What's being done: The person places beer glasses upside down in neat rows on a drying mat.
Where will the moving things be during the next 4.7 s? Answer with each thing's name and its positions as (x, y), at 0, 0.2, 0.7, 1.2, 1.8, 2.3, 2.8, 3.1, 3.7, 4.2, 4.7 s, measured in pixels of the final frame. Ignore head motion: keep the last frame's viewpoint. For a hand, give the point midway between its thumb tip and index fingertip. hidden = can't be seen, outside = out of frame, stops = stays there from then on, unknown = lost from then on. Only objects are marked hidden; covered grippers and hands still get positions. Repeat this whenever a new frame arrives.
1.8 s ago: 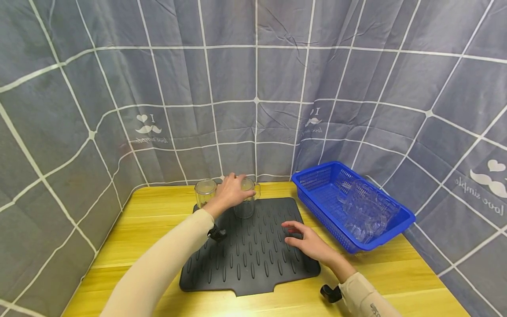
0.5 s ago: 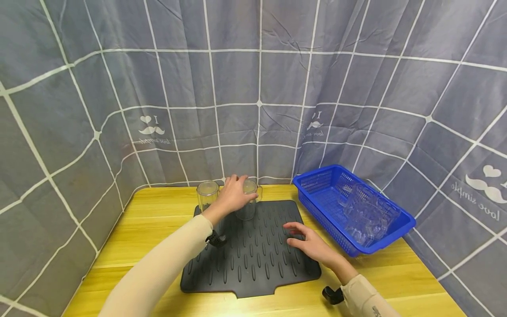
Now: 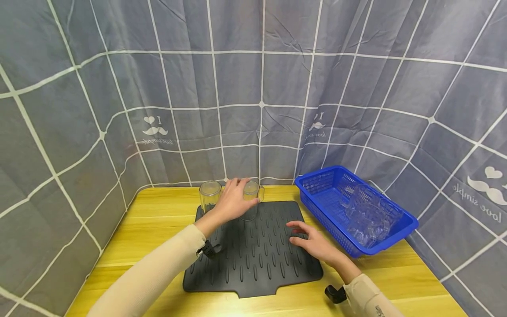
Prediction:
left hand: (253, 189) (252, 193) (252, 206) (251, 222) (250, 232) (251, 236) (254, 236) stops
right hand: (285, 233) (284, 232) (284, 229) (283, 229) (282, 228) (283, 224) (294, 207) (302, 199) (319, 182) (334, 174) (347, 174)

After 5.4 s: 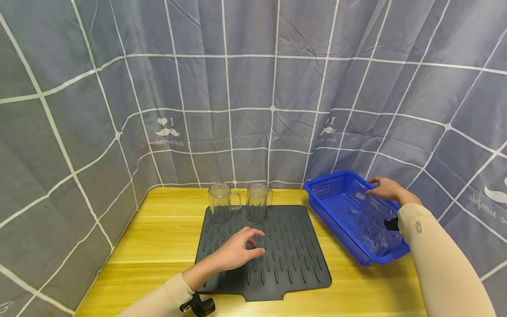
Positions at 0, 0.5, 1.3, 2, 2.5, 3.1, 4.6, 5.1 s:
clear glass beer mug: (371, 210) (370, 209) (367, 208) (363, 201) (360, 192) (352, 187) (320, 201) (308, 214)
right hand: (366, 188) (368, 196) (367, 195) (364, 185) (363, 178) (357, 172) (335, 186) (324, 199)

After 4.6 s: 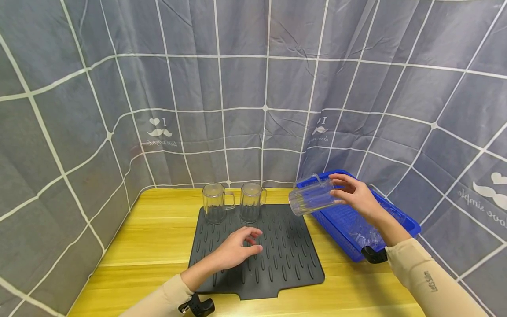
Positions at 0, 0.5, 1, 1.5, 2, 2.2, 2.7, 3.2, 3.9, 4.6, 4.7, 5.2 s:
clear glass beer mug: (312, 198) (301, 210) (292, 218) (285, 225) (282, 226) (282, 225) (285, 220) (282, 213) (280, 203) stops
left hand: (260, 241) (262, 236) (263, 228) (263, 225) (263, 222) (264, 220) (269, 210) (271, 201) (274, 190) (280, 189) (282, 188) (285, 188)
right hand: (327, 184) (317, 197) (310, 206) (301, 213) (298, 216) (300, 217) (302, 214) (307, 215) (296, 239) (300, 243) stops

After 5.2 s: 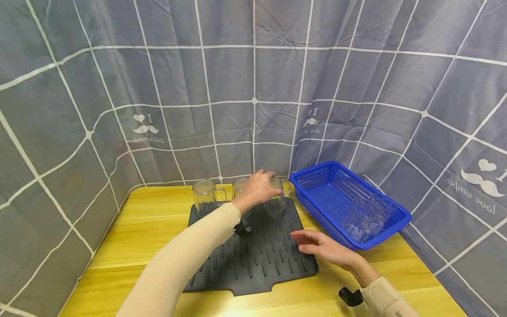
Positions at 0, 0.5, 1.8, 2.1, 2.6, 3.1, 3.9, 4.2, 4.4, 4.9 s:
left hand: (276, 183) (278, 184) (281, 184) (280, 183) (275, 184) (273, 190) (262, 209) (256, 214) (255, 218) (251, 224)
right hand: (293, 241) (294, 242) (296, 244) (294, 243) (290, 240) (285, 239) (285, 236) (285, 233) (285, 233) (290, 229)

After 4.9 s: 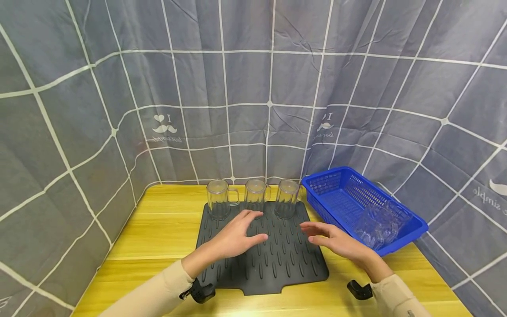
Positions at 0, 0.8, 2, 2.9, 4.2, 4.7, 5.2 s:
clear glass beer mug: (370, 223) (370, 223) (370, 223) (370, 222) (365, 218) (355, 203) (343, 197)
left hand: (264, 224) (260, 230) (258, 233) (256, 235) stops
right hand: (302, 231) (327, 210) (355, 206) (362, 215) (362, 203) (359, 192) (352, 186)

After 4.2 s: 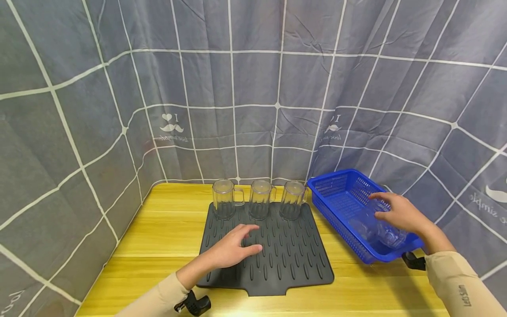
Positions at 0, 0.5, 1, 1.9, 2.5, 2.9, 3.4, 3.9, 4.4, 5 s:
clear glass beer mug: (372, 221) (362, 206) (350, 200) (323, 208) (308, 218) (295, 226) (285, 231) (279, 234) (276, 234) (269, 234)
left hand: (259, 237) (258, 236) (259, 236) (258, 235) (257, 231) (256, 229) (257, 230) (257, 229) (254, 229) (248, 226)
right hand: (369, 206) (366, 195) (359, 189) (342, 196) (327, 207) (313, 216) (303, 223) (297, 226) (295, 227) (287, 230)

